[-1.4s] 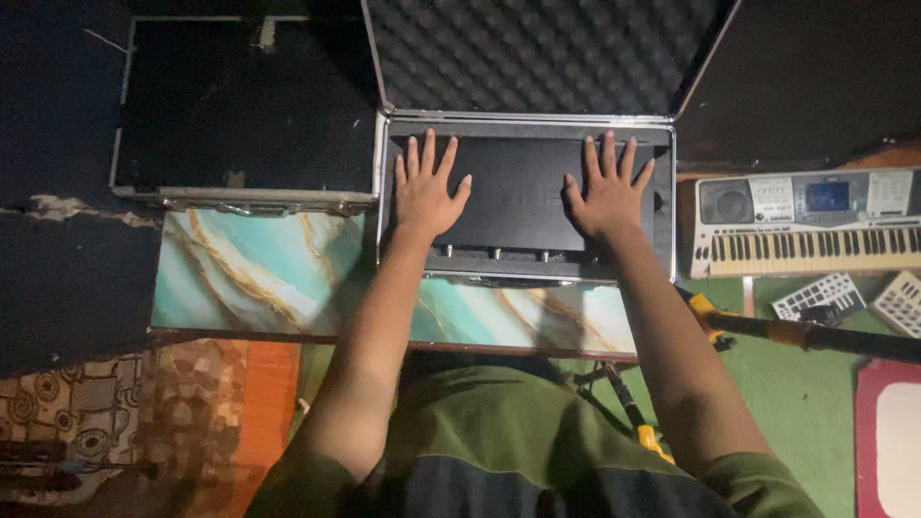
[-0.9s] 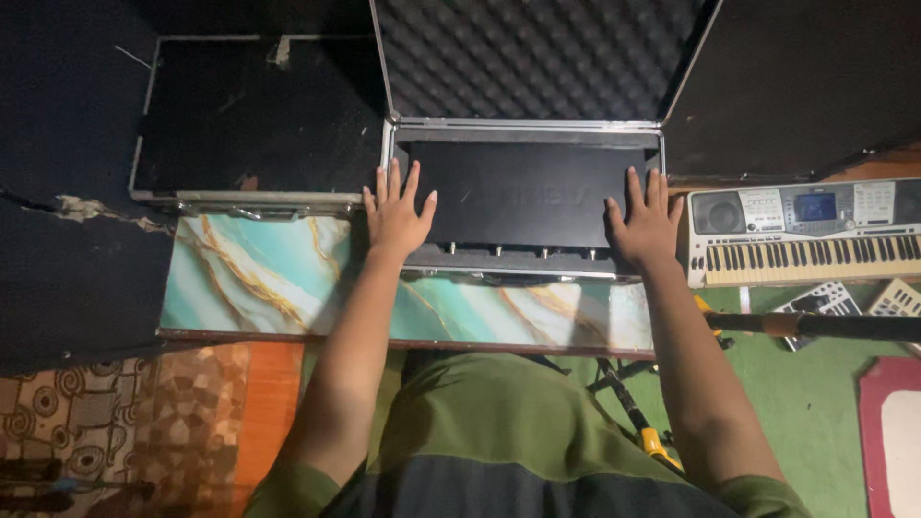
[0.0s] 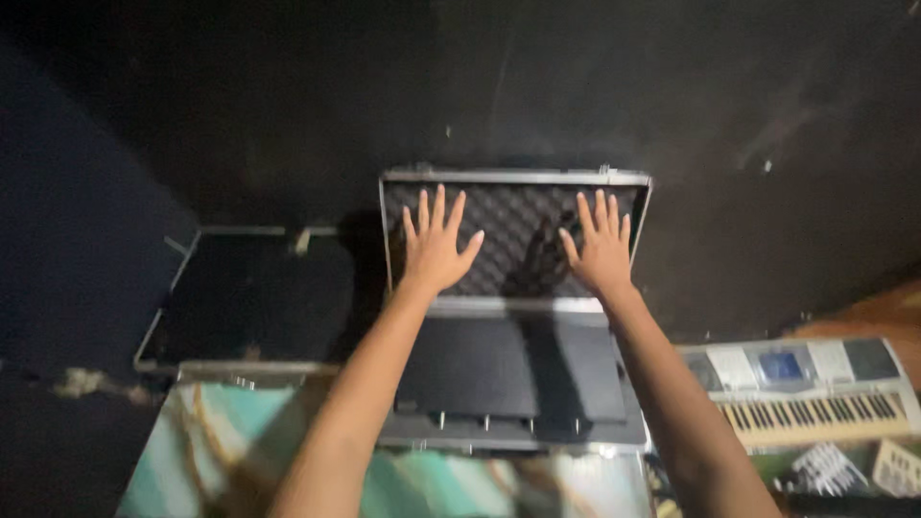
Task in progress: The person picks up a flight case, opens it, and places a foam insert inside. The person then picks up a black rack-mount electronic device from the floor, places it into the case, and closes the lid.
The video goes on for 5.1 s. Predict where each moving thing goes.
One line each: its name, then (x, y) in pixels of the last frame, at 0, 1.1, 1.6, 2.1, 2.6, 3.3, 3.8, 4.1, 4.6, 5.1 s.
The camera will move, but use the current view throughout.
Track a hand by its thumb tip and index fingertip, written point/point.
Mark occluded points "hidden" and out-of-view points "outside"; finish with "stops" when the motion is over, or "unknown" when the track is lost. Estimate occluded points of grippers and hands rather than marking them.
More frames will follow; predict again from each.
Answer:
black Ashley flight case with silver trim: (514, 338) (516, 325) (517, 352) (515, 366) stops
left hand: (482, 237)/(461, 192) (480, 191)/(475, 170) (480, 263)/(474, 241) (476, 397)/(469, 360) (471, 448)/(458, 387) (393, 403)/(386, 372) (418, 463)/(388, 379) (421, 466)/(390, 379) (417, 458)/(388, 395) (410, 452)/(382, 410)
right hand: (563, 235)/(583, 195) (572, 200)/(583, 174) (580, 268)/(597, 242) (572, 405)/(593, 365) (548, 452)/(560, 398) (623, 425)/(640, 393) (608, 464)/(659, 414) (607, 464)/(663, 422) stops

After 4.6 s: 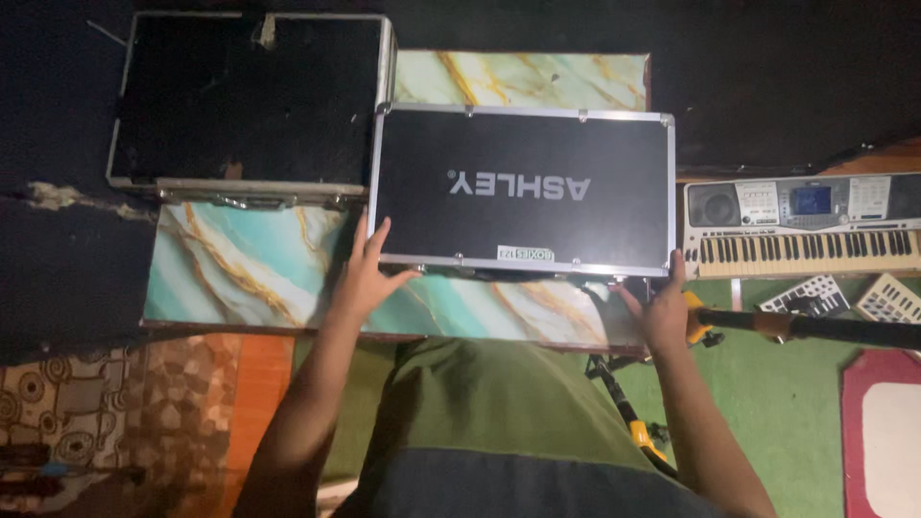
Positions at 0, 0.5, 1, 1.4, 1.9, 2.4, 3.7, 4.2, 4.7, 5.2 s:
black Ashley flight case with silver trim: (522, 193) (523, 189) (524, 194) (524, 194) (524, 195) (521, 195) (524, 226) (530, 242) (493, 271) (347, 327)
left hand: (419, 278)/(386, 217) (413, 273)/(381, 232) (420, 275)/(378, 239) (422, 279)/(374, 237) (400, 218)/(367, 190) (384, 204)/(383, 205) (362, 207)/(400, 212) (364, 236)/(386, 233) (274, 312)/(307, 291) (92, 427)/(133, 390)
right hand: (613, 291)/(684, 255) (616, 286)/(682, 254) (611, 286)/(681, 253) (623, 279)/(680, 252) (649, 222)/(668, 197) (663, 206)/(647, 208) (682, 240)/(651, 243) (695, 241)/(672, 240) (706, 251)/(693, 253) (571, 264)/(555, 265)

